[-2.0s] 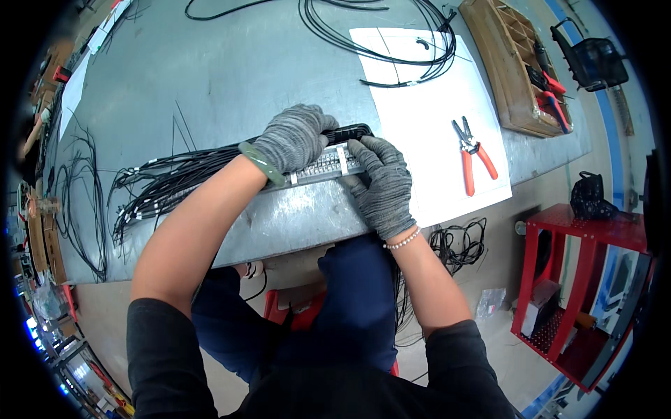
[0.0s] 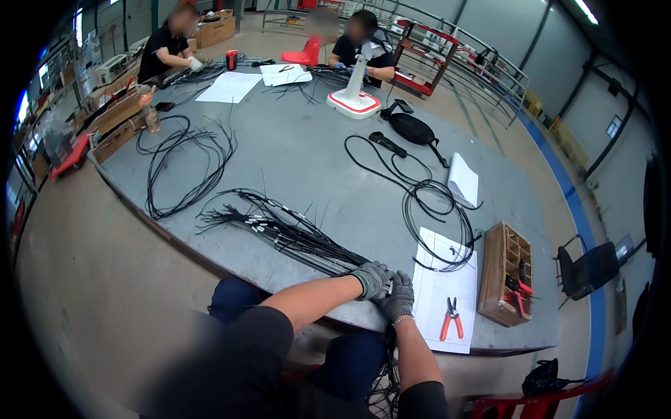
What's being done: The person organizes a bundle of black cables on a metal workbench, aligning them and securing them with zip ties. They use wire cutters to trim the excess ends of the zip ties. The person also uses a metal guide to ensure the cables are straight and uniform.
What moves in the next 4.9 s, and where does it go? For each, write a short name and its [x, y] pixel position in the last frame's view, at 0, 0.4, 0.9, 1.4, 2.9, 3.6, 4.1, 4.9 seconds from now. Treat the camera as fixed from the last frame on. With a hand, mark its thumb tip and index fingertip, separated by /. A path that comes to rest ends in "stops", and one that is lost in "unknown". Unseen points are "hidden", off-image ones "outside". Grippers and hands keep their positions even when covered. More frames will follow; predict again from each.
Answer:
bundle of black cables: [309, 240] [308, 238] [322, 248] [310, 240] [307, 245] [333, 251] stops
thick black cable: hidden [284, 297] [314, 266] stops
left hand: [383, 297]/[389, 274] [271, 294]/[265, 279] [335, 187]/[333, 185] [119, 216]/[124, 226] [383, 283]/[382, 266] [372, 292]/[379, 271] [377, 286]/[382, 264] [374, 288]/[378, 268]
right hand: [375, 295]/[394, 274] [375, 294]/[395, 272] [374, 294]/[394, 273] [377, 296]/[397, 275] [375, 297]/[396, 276] [393, 303]/[414, 288] [396, 304]/[409, 290] [396, 304]/[407, 293]

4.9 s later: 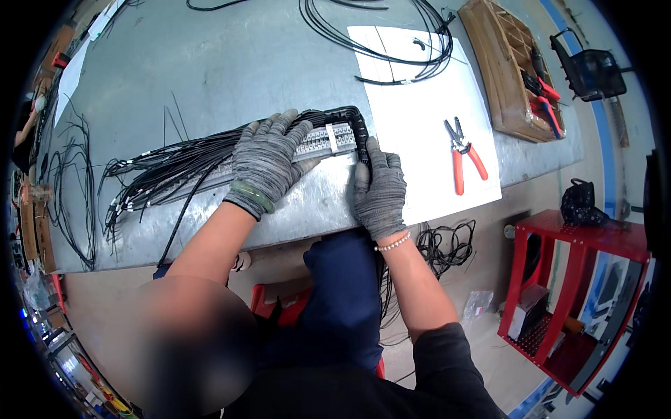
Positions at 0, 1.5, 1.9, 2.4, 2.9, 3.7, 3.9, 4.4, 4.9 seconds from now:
bundle of black cables: [215, 148] [221, 143] [218, 144] [217, 146] [216, 146] [232, 143] [231, 139] [222, 142] [184, 154]
left hand: [314, 160]/[303, 124] [332, 159]/[313, 118] [330, 158]/[312, 124] [331, 131]/[315, 128] [322, 152]/[321, 123] [311, 178]/[321, 133] [313, 191]/[322, 144] [325, 210]/[328, 171] [274, 105]/[268, 78]
right hand: [363, 167]/[373, 141] [337, 123]/[338, 110] [336, 126]/[335, 112] [334, 122]/[335, 110] [336, 119]/[336, 108] [328, 123]/[328, 110] [330, 121]/[329, 107] [334, 122]/[334, 105] [338, 122]/[337, 104]

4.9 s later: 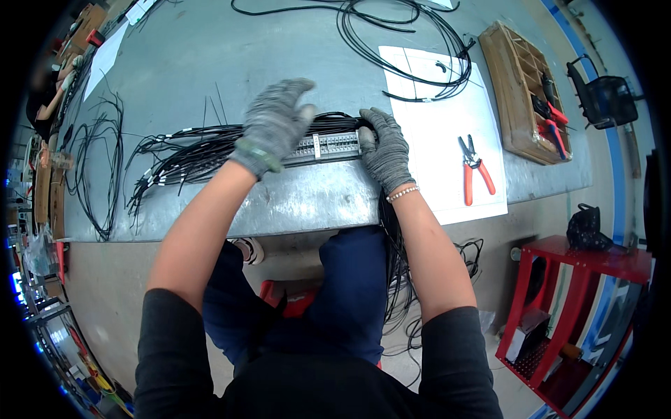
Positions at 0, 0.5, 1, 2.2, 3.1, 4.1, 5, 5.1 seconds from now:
bundle of black cables: [222, 140] [222, 136] [231, 137] [267, 134] [265, 132] [263, 132] [259, 133] [258, 133]
left hand: [310, 107]/[307, 83] [349, 118]/[344, 119] [343, 127]/[341, 117] [345, 129]/[341, 121] [331, 130]/[328, 120] stops
right hand: [364, 129]/[364, 113] [362, 132]/[368, 111] [360, 131]/[364, 118] [386, 171]/[393, 158] [380, 174]/[388, 156] stops

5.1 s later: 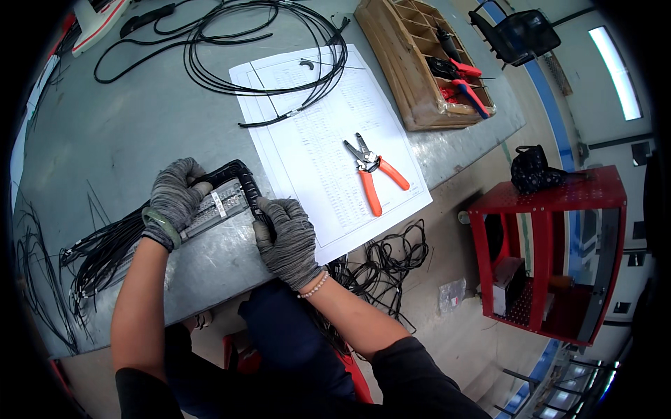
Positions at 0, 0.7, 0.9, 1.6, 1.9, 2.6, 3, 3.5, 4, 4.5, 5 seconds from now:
right hand: [261, 223]/[262, 202] [261, 223]/[261, 202] [263, 221]/[265, 200] [265, 219]/[269, 200] [261, 221]/[263, 200] [262, 222]/[263, 200] [264, 219]/[264, 200] [264, 241]/[240, 227] [252, 246]/[230, 231] stops

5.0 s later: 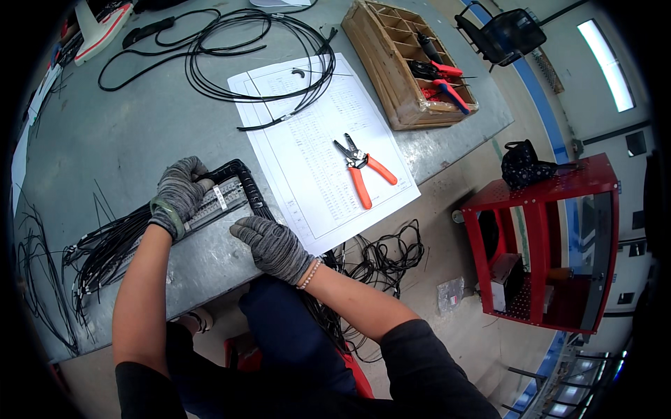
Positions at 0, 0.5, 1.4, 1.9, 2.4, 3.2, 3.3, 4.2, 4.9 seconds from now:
bundle of black cables: [134, 223] [134, 223] [141, 220] stops
right hand: [255, 243]/[232, 228] [255, 242]/[232, 228] [249, 233]/[238, 216] [224, 171]/[229, 163] [219, 173]/[225, 164] [220, 173]/[225, 165] [220, 174]/[226, 165] [224, 170]/[230, 162] [226, 170]/[231, 164]

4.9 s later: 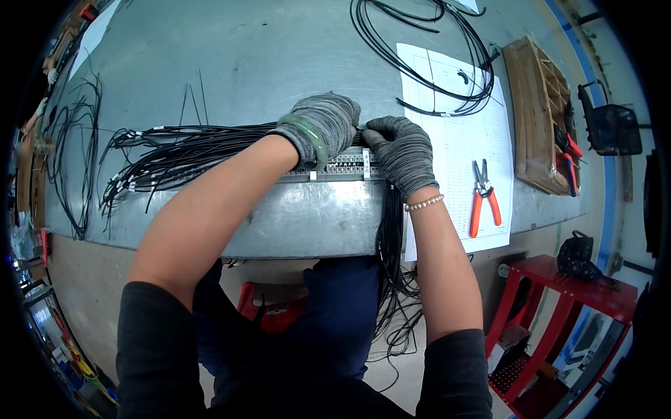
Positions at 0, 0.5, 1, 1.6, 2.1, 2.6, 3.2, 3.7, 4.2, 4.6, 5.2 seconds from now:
bundle of black cables: [241, 139] [256, 135] [248, 134] [271, 134] [283, 144] [293, 144] [193, 130] [229, 136] [223, 134] [219, 134] [239, 136]
thick black cable: hidden [130, 247] [223, 107] [257, 34] [264, 40] [278, 39] [296, 36] [301, 44] [295, 62] [300, 71] [308, 83]
left hand: [349, 132]/[345, 125] [182, 149]/[183, 133] [105, 95]/[105, 82] [302, 100]/[310, 88] [335, 121]/[343, 108] [344, 116]/[361, 111] [346, 135]/[340, 123] [353, 141]/[348, 124] [352, 166]/[340, 148] [351, 167]/[341, 144] [342, 173]/[348, 140]

